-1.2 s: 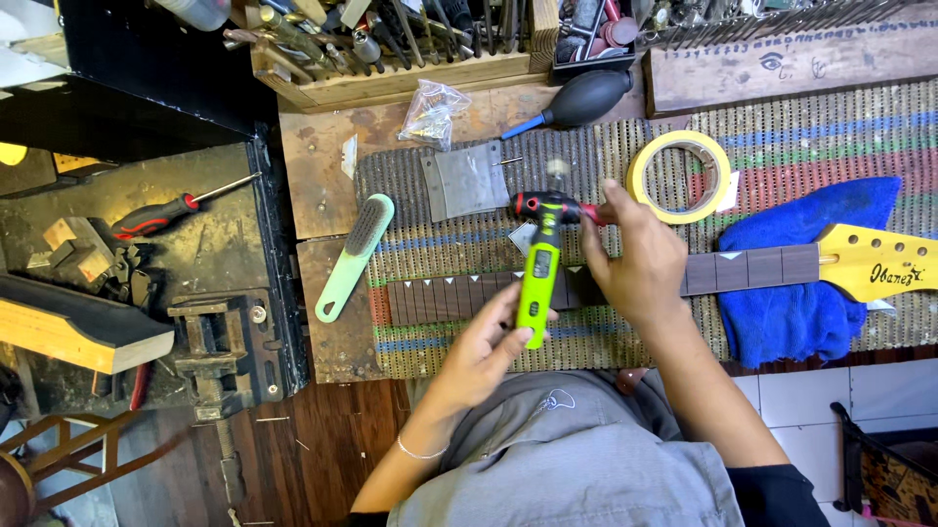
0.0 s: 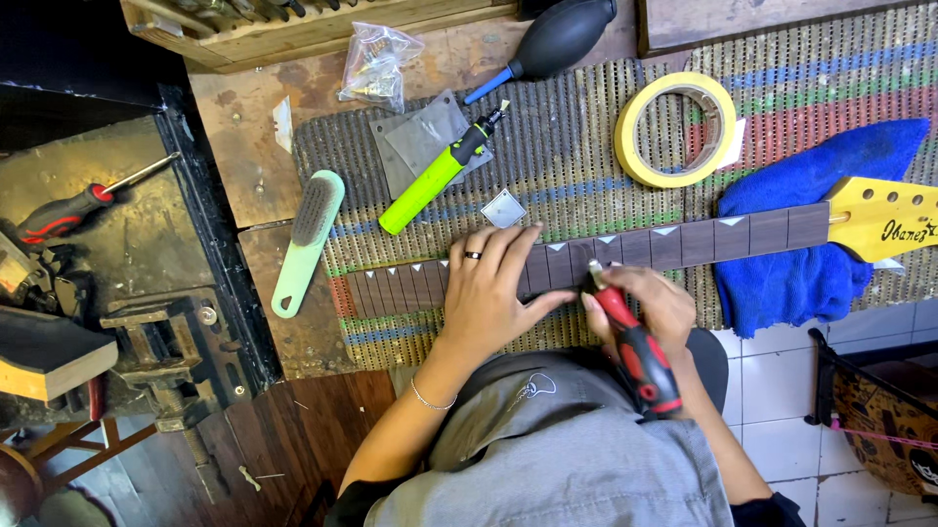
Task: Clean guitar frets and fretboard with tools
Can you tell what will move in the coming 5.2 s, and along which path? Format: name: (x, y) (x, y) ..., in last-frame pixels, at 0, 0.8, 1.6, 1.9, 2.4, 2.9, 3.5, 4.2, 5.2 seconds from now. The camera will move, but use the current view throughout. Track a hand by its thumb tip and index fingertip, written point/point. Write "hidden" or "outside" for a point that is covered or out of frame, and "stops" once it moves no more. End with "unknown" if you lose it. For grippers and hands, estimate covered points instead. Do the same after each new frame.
red and black handled fret slot tool: (635, 348) (613, 340) (606, 373) (607, 375) (686, 380) (622, 337) (621, 364) (619, 325) (609, 252)
right hand: (589, 303)/(603, 281) (573, 293)/(585, 280) (573, 319)/(576, 306) (578, 319)/(575, 305) (596, 315)/(604, 296) (572, 292)/(584, 274) (579, 316)/(580, 305) (582, 308)/(571, 297) (572, 272)/(560, 275)

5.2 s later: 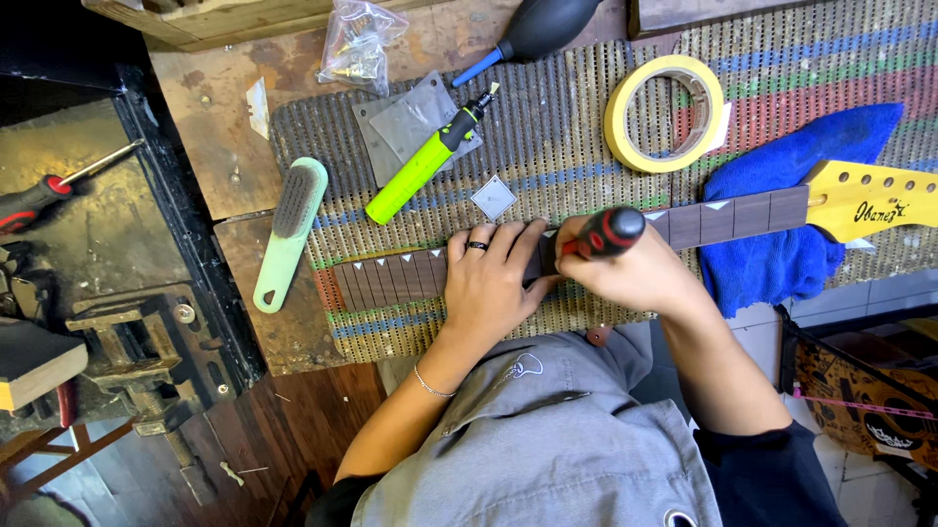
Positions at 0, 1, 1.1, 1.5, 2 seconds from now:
red and black handled fret slot tool: (602, 236) (711, 310) (692, 314) (623, 327) (610, 326)
left hand: (551, 279)/(542, 221) (564, 297)/(565, 265) (567, 317)/(561, 301) (562, 286)/(554, 254) (560, 275)/(552, 220)
right hand: (566, 257)/(553, 260) (621, 272)/(624, 239) (617, 271)/(623, 239) (573, 284)/(581, 261) (570, 279)/(574, 259)

